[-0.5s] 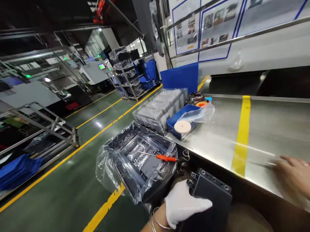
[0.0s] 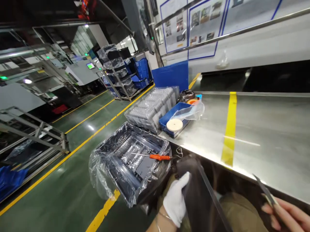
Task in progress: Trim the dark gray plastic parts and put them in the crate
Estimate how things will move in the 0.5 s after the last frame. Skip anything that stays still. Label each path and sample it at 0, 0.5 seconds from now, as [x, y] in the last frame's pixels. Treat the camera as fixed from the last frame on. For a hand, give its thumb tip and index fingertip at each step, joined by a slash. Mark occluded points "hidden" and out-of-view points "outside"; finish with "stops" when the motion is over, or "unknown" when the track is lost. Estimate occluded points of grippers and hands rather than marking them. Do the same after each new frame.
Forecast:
left hand: [189, 174]/[197, 174] [191, 191]/[183, 174]

